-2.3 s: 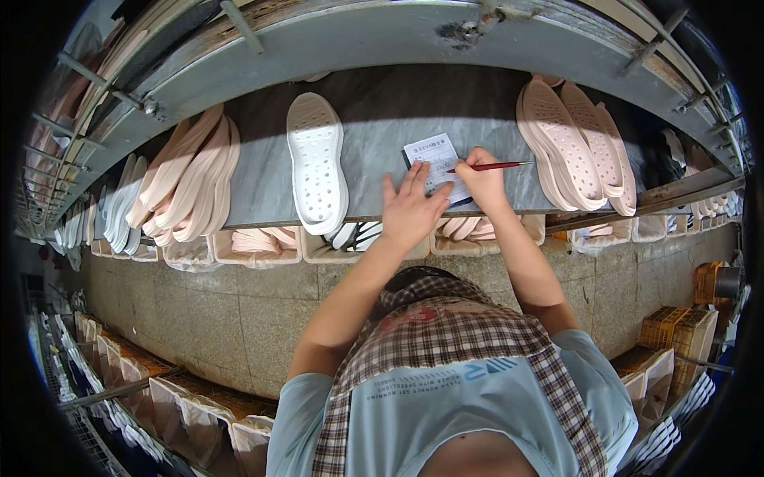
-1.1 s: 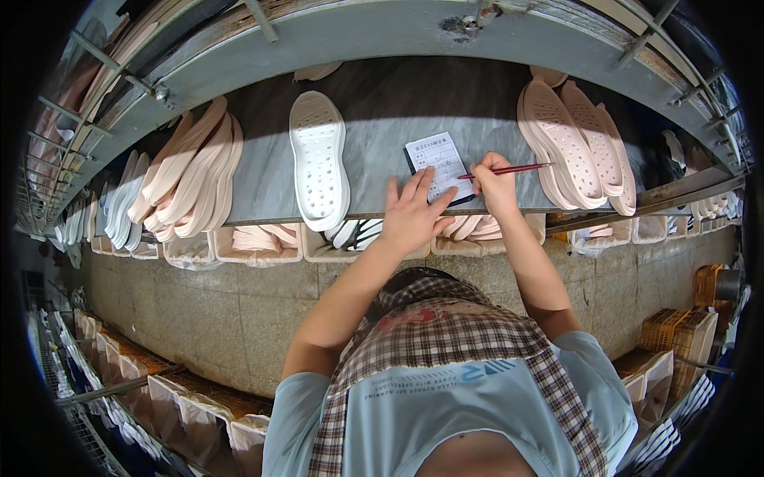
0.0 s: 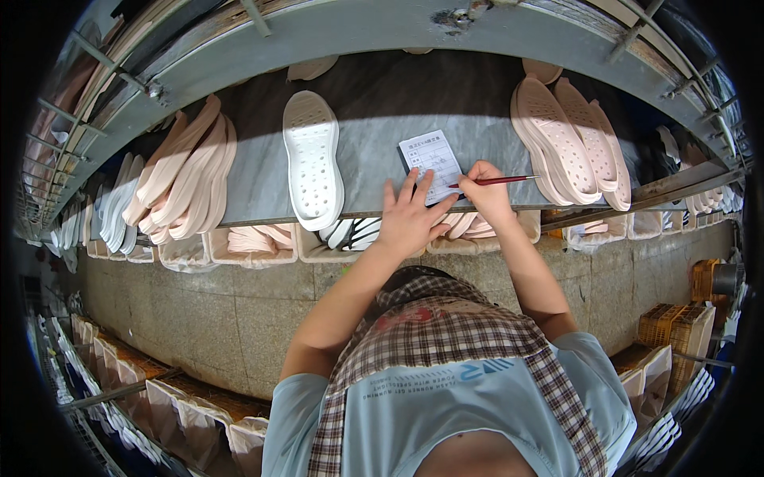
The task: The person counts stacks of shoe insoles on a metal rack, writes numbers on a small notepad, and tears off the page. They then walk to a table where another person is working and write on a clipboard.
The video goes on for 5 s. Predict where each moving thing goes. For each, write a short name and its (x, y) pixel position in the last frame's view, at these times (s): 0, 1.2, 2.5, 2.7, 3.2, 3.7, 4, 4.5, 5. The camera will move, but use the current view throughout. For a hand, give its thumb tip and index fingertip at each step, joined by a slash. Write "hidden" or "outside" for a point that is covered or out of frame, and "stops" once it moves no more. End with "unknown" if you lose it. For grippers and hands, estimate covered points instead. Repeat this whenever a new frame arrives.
red pen: (492, 181) (497, 180) (528, 169) (549, 180) (506, 184) (482, 203) (466, 193) (443, 203) (521, 314)
dark blue carbon paper: hidden hidden (473, 146) (499, 140) (484, 131) (479, 134) stops
white paper slip: hidden hidden hidden hidden hidden (432, 176) (428, 169) (345, 114) (446, 243)
left hand: (446, 227)/(453, 196) (445, 227)/(452, 194) (411, 169)/(405, 159) (424, 199)/(421, 191) (419, 188)/(417, 187) (417, 188)/(414, 185) (426, 158)/(425, 123) (316, 139)/(312, 135) (443, 235)/(441, 236)
right hand: (460, 177)/(472, 184) (466, 178)/(476, 184) (507, 139)/(510, 134) (532, 141)/(536, 140) (502, 165)/(503, 154) (460, 185)/(461, 172) (445, 171)/(449, 162) (434, 186)/(437, 176) (517, 292)/(523, 291)

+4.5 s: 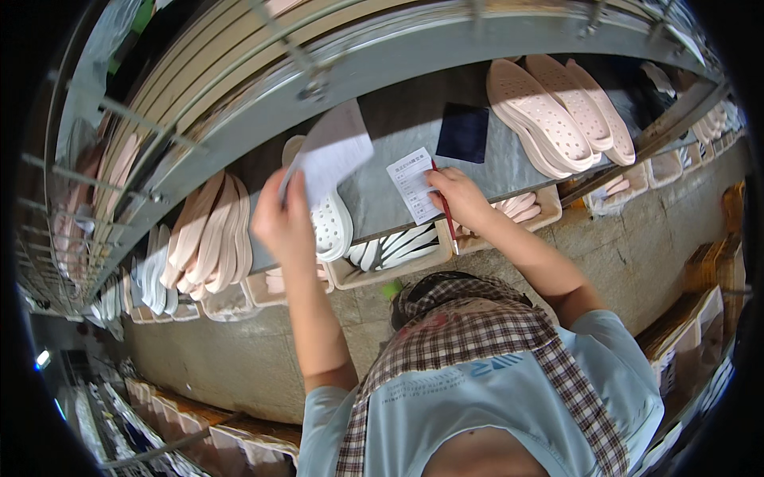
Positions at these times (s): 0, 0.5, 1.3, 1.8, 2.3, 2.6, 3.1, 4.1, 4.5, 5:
red pen: (445, 207) (551, 295) (526, 260) (474, 168) (495, 162) (489, 208) (455, 220) (458, 149) stops
dark blue carbon paper: (463, 132) (463, 132) (463, 132) (461, 129) (459, 122) (437, 178) (416, 190) hidden hidden hidden
white paper slip: (331, 151) (461, 243) (488, 224) (467, 229) stops
left hand: (306, 183)/(302, 181) (461, 235)/(460, 236) (471, 260)/(474, 251) (420, 217)/(420, 217) (425, 207)/(423, 208) (387, 162)/(393, 159) (386, 153)/(389, 155) (430, 210)/(424, 188) unknown
right hand: (433, 194)/(433, 183) (542, 274)/(548, 272) (512, 244)/(515, 234) (470, 158)/(466, 148) (482, 146)/(479, 135) (473, 196)/(464, 188) (447, 213)/(431, 202) (427, 160)/(440, 162) stops

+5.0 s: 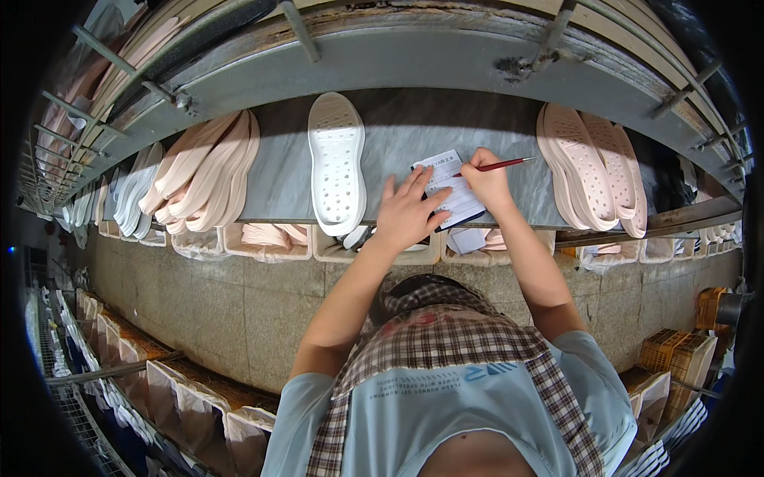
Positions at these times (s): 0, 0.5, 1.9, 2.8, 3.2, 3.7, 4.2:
red pen: (493, 166) (507, 159) (497, 173) (503, 174) stops
right hand: (462, 166)/(474, 172) (476, 155)/(489, 167) (465, 170)/(476, 178) stops

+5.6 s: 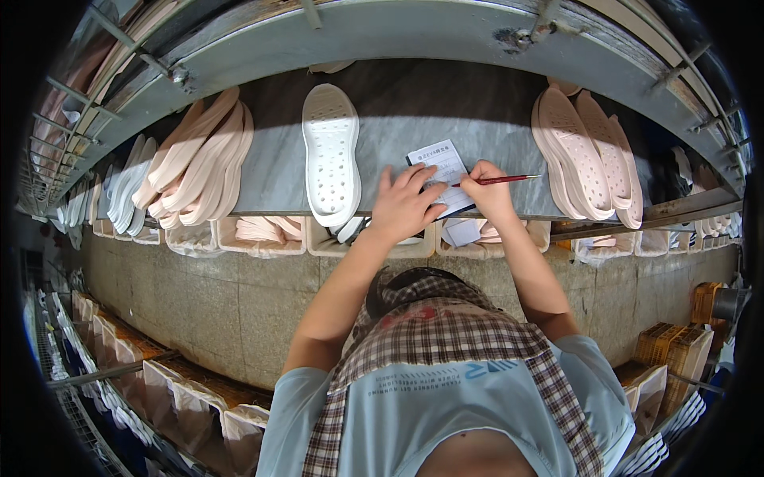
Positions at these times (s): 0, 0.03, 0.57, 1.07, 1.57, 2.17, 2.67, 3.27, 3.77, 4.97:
red pen: (497, 180) (497, 181) (501, 179) (504, 184) (504, 190) (516, 185) (506, 193) (525, 199) (489, 211) (515, 222)
dark blue carbon paper: hidden hidden hidden hidden hidden hidden hidden (436, 214) (468, 196) (501, 162)
left hand: (442, 208)/(442, 188) (443, 208)/(442, 188) (442, 208)/(444, 188) (442, 209)/(445, 189) (442, 209)/(445, 188) (442, 209)/(445, 188) (442, 209)/(444, 188) (444, 224)/(442, 187) (437, 215)/(440, 187) (433, 199)/(430, 199)
right hand: (462, 177)/(473, 184) (463, 176)/(474, 184) (469, 175)/(479, 183) (466, 183)/(478, 188) (467, 190)/(481, 196) (479, 185)/(489, 193) (473, 190)/(485, 197) (498, 177)/(497, 178) (467, 201)/(476, 187) (503, 201)/(509, 188)

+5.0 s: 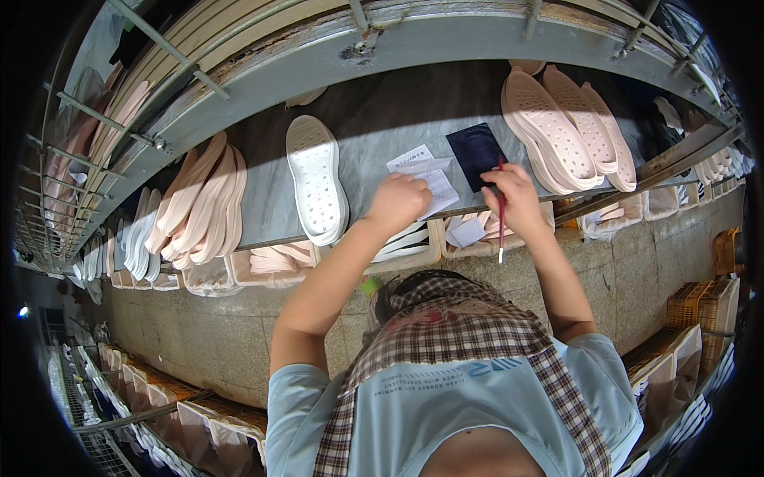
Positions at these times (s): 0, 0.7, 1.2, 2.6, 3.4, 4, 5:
red pen: (501, 210) (461, 195) (431, 196) (457, 168) (471, 194) (456, 194) (508, 193)
white paper slip: (434, 188) (422, 180) (404, 155) (312, 306) hidden hidden hidden
left hand: (420, 204)/(416, 205) (425, 193)/(417, 168) (384, 156)/(382, 153) (314, 320)/(313, 316) (374, 259)/(371, 259) (371, 300)/(367, 289) (431, 203)/(429, 190)
right hand: (486, 192)/(489, 178) (449, 178)/(450, 175) (432, 183)/(430, 175) (446, 148)/(454, 141) (462, 171)/(466, 165) (450, 173)/(454, 170) (500, 179)/(508, 168)

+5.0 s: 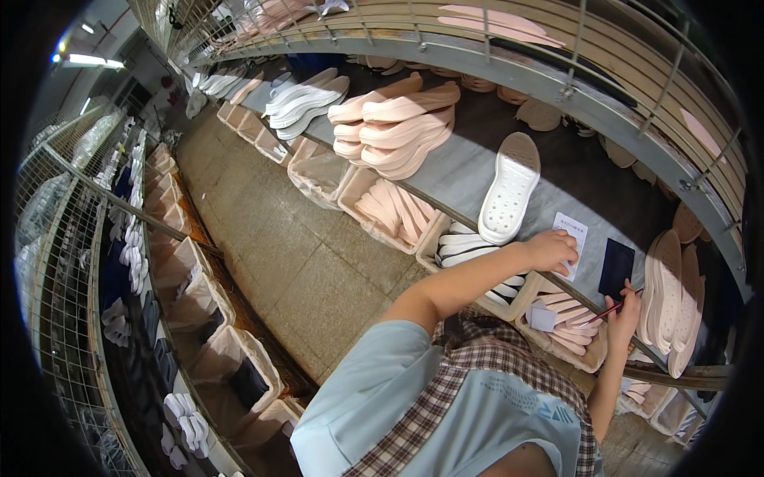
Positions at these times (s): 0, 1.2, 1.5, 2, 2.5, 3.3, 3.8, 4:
red pen: (609, 311) (616, 324) (618, 325) (573, 318) (568, 294) (609, 272) stops
dark blue carbon paper: (617, 268) (621, 274) (625, 275) (569, 267) (560, 257) (578, 297) stops
small white notepad: (568, 244) (559, 246) (559, 246) (562, 245) (561, 253) (576, 266) stops
left hand: (561, 275)/(567, 265) (546, 257)/(549, 253) (547, 256)/(546, 255) (572, 206)/(572, 211) (566, 236)/(566, 236) (564, 278)/(576, 269) (564, 279)/(576, 270) unknown
right hand: (611, 297)/(623, 294) (626, 303)/(633, 307) (630, 302)/(636, 307) (574, 306)/(576, 304) (567, 285)/(569, 278) (591, 254)/(595, 266) stops

